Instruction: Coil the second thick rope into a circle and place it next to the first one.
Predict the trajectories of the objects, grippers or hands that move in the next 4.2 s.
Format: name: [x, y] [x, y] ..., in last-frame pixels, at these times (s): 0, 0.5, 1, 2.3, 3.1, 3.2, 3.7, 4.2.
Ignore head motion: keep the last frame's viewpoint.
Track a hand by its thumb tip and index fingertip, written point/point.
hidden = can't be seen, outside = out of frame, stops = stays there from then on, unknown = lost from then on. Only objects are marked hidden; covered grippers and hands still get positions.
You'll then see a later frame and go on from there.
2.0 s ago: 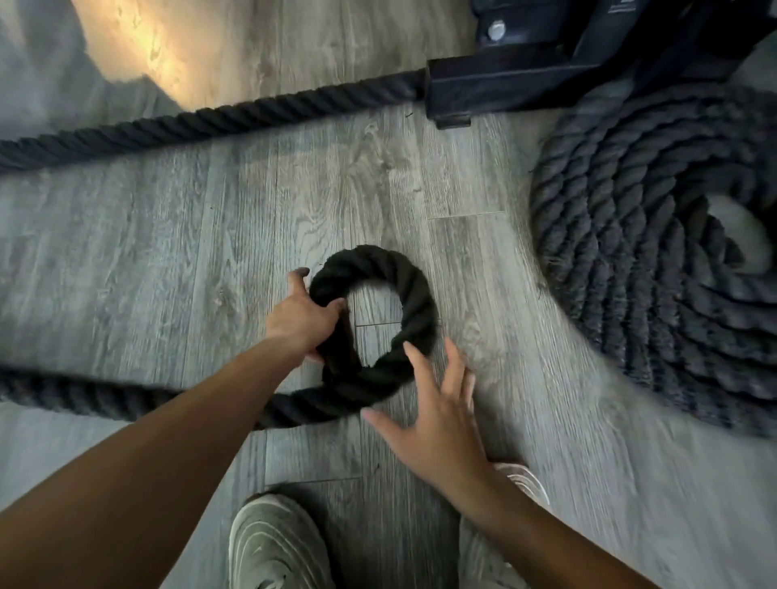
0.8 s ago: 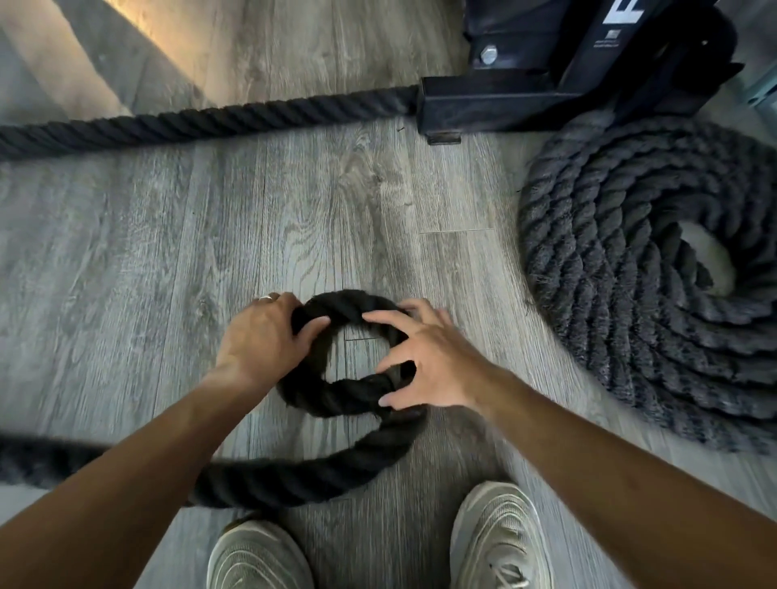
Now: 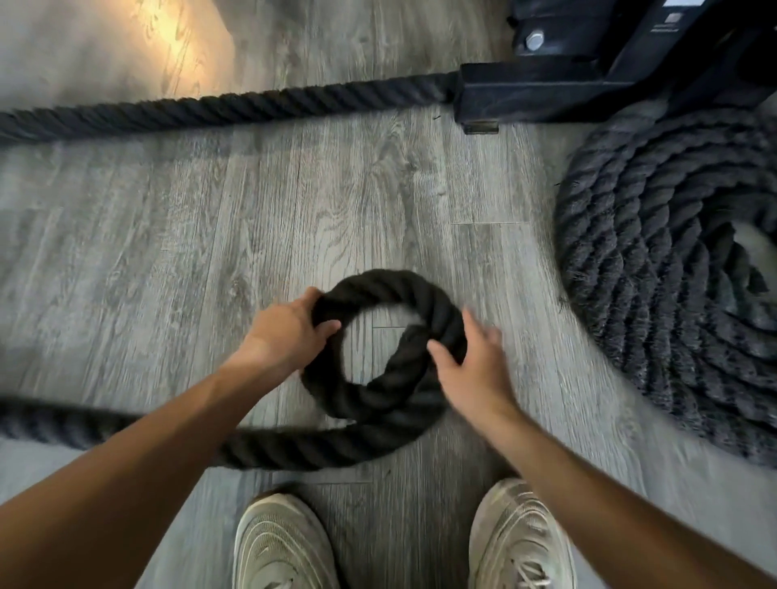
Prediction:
thick black rope: [374, 396] [395, 414] [391, 403] [383, 437] [374, 425] [375, 426] [375, 428] [378, 395]
left hand: [337, 321]/[317, 304] [368, 363]/[328, 368] [361, 296]/[337, 280] [362, 336]/[313, 277] [354, 302]/[307, 258] [344, 308]/[287, 280] [371, 305]/[353, 236] [338, 345]/[263, 307]
right hand: [430, 336]/[463, 302] [416, 368]/[497, 326] [418, 348]/[450, 270] [393, 325]/[412, 252] [404, 316]/[408, 246] [393, 305]/[404, 239] [408, 377]/[480, 330] [414, 304]/[439, 250]

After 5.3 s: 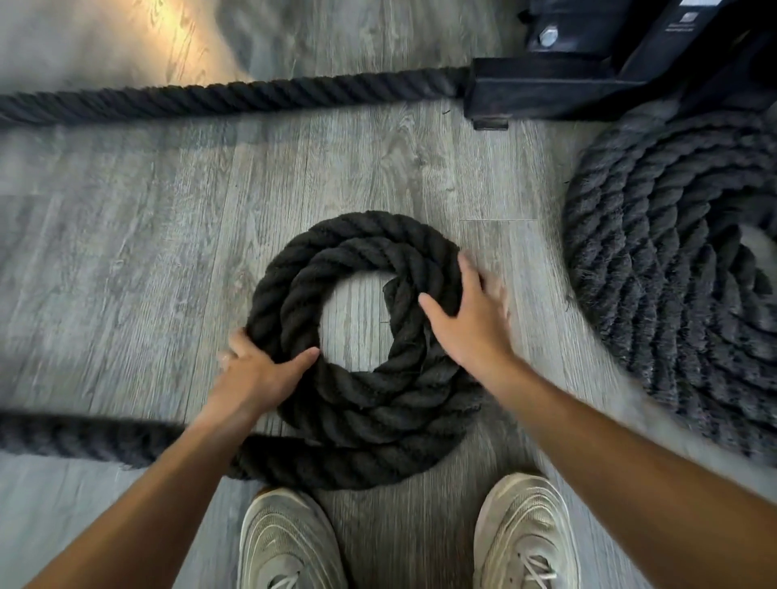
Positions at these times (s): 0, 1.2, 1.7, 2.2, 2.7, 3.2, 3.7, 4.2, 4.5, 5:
thick black rope: [362, 389] [373, 386] [363, 392] [367, 391] [364, 388] [369, 386] [359, 382] [363, 379] [360, 372] [362, 351]
left hand: [314, 349]/[240, 330] [334, 269]/[307, 223] [314, 355]/[242, 321] [278, 268]/[267, 247] [274, 358]/[237, 357] [268, 262]/[251, 244] [258, 348]/[227, 355] [248, 264]/[235, 250] [250, 334]/[218, 335] [249, 266]/[229, 252]
right hand: [421, 294]/[463, 253] [440, 369]/[495, 338] [437, 268]/[449, 228] [447, 383]/[509, 358] [454, 268]/[488, 244] [466, 378]/[499, 362] [471, 258]/[480, 252] [461, 381]/[507, 355] [484, 281]/[502, 263] [457, 387]/[508, 363]

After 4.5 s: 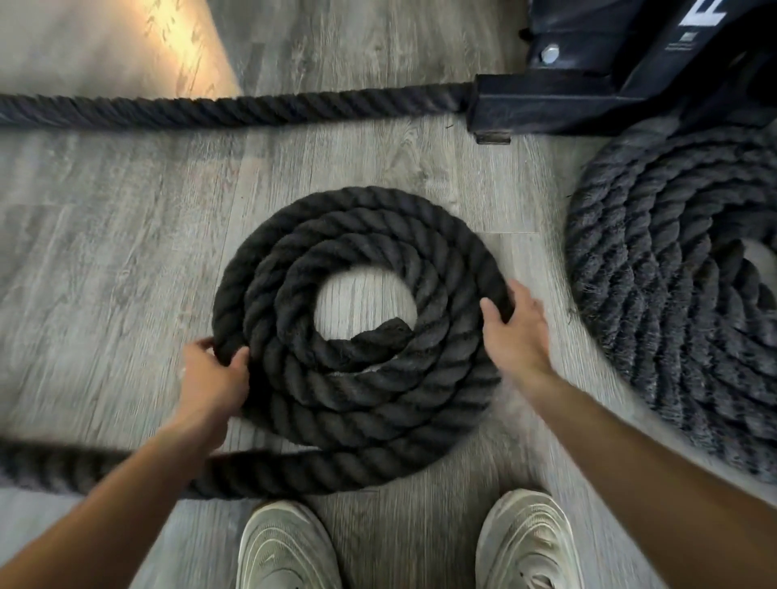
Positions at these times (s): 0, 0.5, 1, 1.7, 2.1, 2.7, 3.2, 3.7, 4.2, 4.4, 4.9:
thick black rope: [361, 384] [363, 363] [352, 361] [359, 358] [371, 362] [373, 354] [366, 355] [365, 344] [367, 354] stops
left hand: [252, 344]/[221, 345] [253, 277]/[233, 263] [240, 346]/[207, 329] [242, 286]/[224, 266] [292, 376]/[239, 360] [251, 291]/[232, 278] [246, 316]/[213, 307] [239, 310]/[212, 297] [244, 299]/[213, 286] [244, 276]/[223, 256] [270, 366]/[230, 346]
right hand: [486, 294]/[504, 276] [458, 400]/[510, 376] [484, 301]/[505, 276] [471, 373]/[514, 350] [506, 271]/[525, 256] [502, 352]/[542, 325] [506, 326]/[541, 310] [502, 334]/[534, 307] [496, 350]/[538, 333] [476, 387]/[529, 369] [508, 264]/[527, 255]

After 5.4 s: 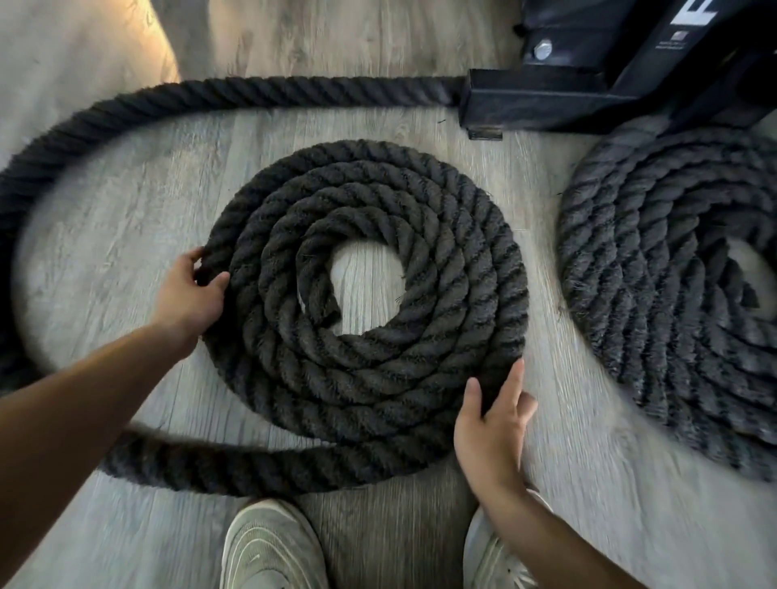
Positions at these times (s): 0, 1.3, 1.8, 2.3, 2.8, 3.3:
thick black rope: [362, 349] [356, 287] [356, 287] [356, 287] [365, 285] [410, 282]
left hand: [228, 274]/[209, 250] [276, 341]/[228, 342] [235, 278]/[198, 254] [291, 359]/[248, 318] [350, 295]/[343, 268] [406, 294]/[380, 276]
right hand: [475, 374]/[525, 351] [512, 276]/[541, 268] [451, 379]/[507, 359] [515, 268]/[539, 261] [448, 374]/[503, 359] [526, 333]/[568, 310]

